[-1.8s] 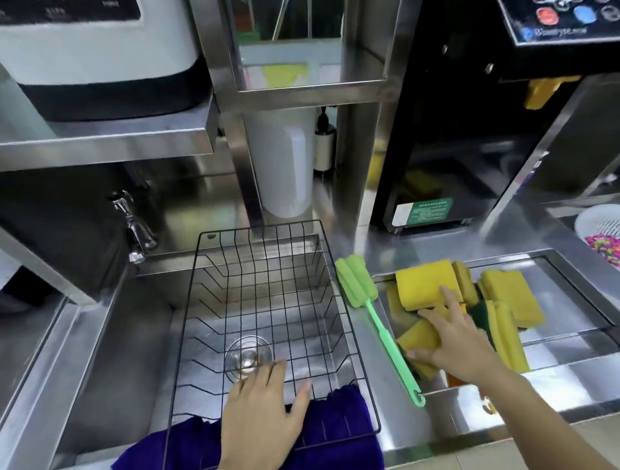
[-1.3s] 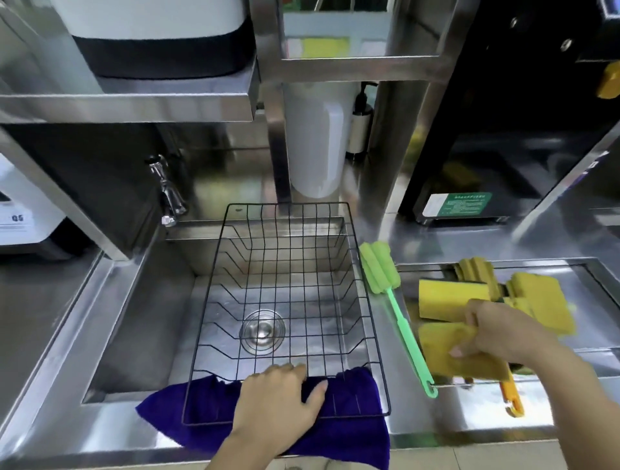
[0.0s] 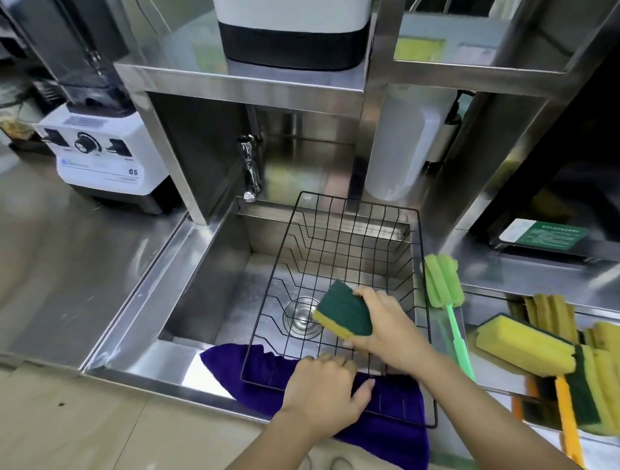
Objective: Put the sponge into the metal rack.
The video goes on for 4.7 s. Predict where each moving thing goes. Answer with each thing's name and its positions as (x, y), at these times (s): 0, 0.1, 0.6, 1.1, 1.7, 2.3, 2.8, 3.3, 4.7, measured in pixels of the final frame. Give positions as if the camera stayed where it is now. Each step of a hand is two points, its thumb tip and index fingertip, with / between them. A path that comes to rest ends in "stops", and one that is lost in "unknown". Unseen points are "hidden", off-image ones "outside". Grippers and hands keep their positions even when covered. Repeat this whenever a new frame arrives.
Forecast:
yellow sponge with green scouring pad: (344, 311) (326, 316) (303, 342) stops
yellow sponge with dark green scouring pad: (524, 346) (524, 346) (524, 346) (524, 346) (521, 349) (452, 267) (326, 248) (309, 300) (316, 301)
left hand: (375, 378)/(351, 369) (374, 374)/(350, 363) (365, 383)/(344, 393) (405, 392)/(382, 375) (416, 405)/(386, 383) (366, 372)/(340, 359) (352, 367)/(330, 347) (347, 367)/(328, 351) (442, 424)/(410, 388)
right hand: (340, 340)/(349, 293) (325, 347)/(327, 291) (309, 349)/(298, 318) (334, 325)/(332, 304) (527, 357)/(521, 327) (414, 277)/(462, 254) (310, 275)/(346, 227) (306, 303)/(314, 282) (578, 394)/outside

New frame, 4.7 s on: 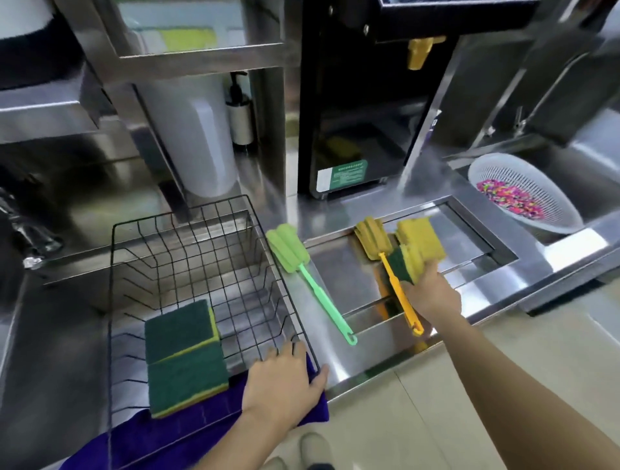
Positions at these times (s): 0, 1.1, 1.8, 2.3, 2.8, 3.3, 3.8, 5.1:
yellow sponge with green scouring pad: (407, 264) (202, 251) (172, 290) (176, 291) stops
yellow sponge with green scouring pad: (421, 238) (421, 238) (421, 238) (421, 238) (421, 238) (421, 238) (417, 243) (200, 234)
left hand: (328, 364)/(299, 351) (216, 367)/(196, 370) (220, 367)/(195, 377) (219, 367)/(196, 374) (282, 359)/(257, 350) (320, 360)/(297, 353) (318, 356)/(297, 347) (304, 372)/(278, 355)
right hand: (403, 279)/(425, 270) (208, 244)/(222, 231) (180, 281)/(189, 259) (193, 283)/(194, 262) (255, 236)/(258, 231) (403, 257)/(425, 234) (408, 257)/(432, 251) (206, 243)/(207, 223)

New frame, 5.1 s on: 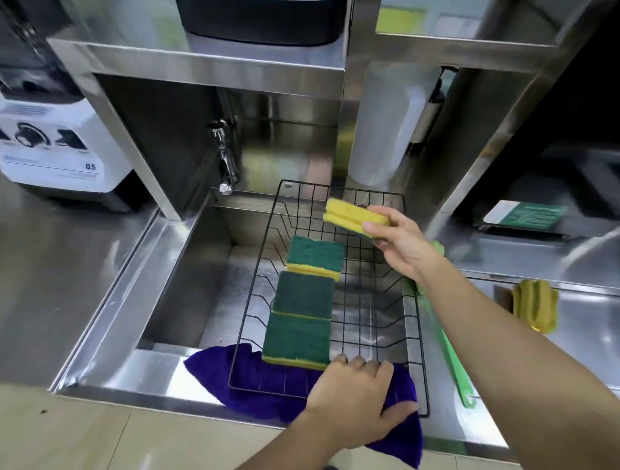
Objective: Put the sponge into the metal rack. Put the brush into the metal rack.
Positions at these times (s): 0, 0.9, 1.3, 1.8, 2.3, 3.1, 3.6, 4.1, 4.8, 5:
yellow sponge with green scouring pad: (356, 218) (331, 214) (330, 227) (330, 227) (323, 227) (315, 230) stops
green sponge brush: (449, 349) (449, 349) (449, 349) (449, 349) (449, 349) (449, 349) (449, 349) (459, 304) (364, 293) (345, 292)
left hand: (413, 405)/(382, 368) (415, 403)/(384, 363) (412, 400)/(378, 368) (415, 400)/(380, 368) (415, 401)/(381, 372) (413, 402)/(378, 386) (417, 403)/(381, 379) (416, 405)/(383, 380) (368, 387)/(349, 385) (362, 384)/(341, 387)
right hand: (359, 229)/(364, 210) (351, 197)/(349, 212) (349, 203)/(349, 224) (339, 225)/(351, 223) (329, 238)/(344, 228) (318, 250)/(338, 229) (406, 214)/(409, 209) (423, 273)/(446, 271) (366, 230)/(386, 240) (340, 244)/(359, 253)

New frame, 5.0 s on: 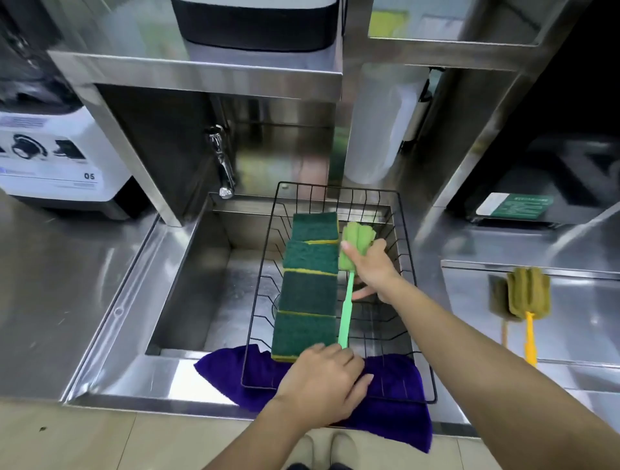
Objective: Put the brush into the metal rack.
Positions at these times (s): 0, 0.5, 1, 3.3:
yellow sponge brush with orange handle: (529, 318) (529, 318) (529, 318) (372, 293)
left hand: (371, 376)/(350, 380) (369, 376)/(349, 380) (426, 392)/(398, 364) (414, 391)/(389, 367)
right hand: (340, 242)/(359, 250) (346, 259)/(361, 276) (434, 244)/(431, 252) (378, 323)/(371, 327)

